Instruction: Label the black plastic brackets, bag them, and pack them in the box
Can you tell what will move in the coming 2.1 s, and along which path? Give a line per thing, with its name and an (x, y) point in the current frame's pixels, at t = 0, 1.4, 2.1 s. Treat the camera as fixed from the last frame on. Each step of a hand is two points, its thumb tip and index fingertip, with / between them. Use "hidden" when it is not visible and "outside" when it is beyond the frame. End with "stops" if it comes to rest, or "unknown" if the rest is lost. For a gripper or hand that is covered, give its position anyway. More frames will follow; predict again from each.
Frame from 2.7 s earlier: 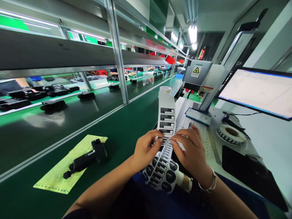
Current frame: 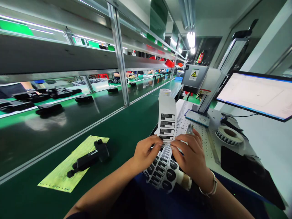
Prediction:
short white strip of black labels: (167, 123) (165, 135) (164, 140)
left hand: (159, 144)/(162, 145) (162, 145)/(161, 143) (165, 146)/(162, 138)

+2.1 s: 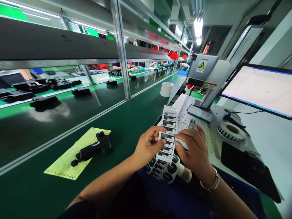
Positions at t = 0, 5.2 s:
short white strip of black labels: (168, 134) (140, 131)
left hand: (169, 141)/(165, 132) (141, 128)/(140, 126)
right hand: (177, 139)/(175, 139) (153, 134)/(152, 126)

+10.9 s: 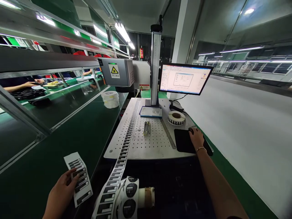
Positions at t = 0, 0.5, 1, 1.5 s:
right hand: (190, 131)/(192, 128) (190, 131)/(192, 128) (190, 130)/(192, 127) (192, 177)/(188, 172)

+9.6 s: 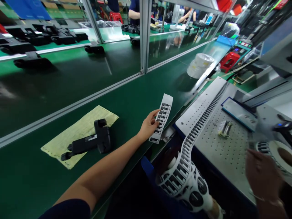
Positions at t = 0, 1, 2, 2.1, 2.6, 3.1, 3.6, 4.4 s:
short white strip of black labels: (161, 119) (163, 125) (169, 141) (164, 141) (161, 144) (160, 145) (160, 147) (162, 146)
left hand: (159, 123)/(159, 111) (164, 125)/(157, 130) (166, 149)/(164, 156) (163, 144)/(164, 154) (156, 154)/(162, 162) (146, 145)/(165, 159) (148, 145)/(168, 157) (150, 151)/(161, 161)

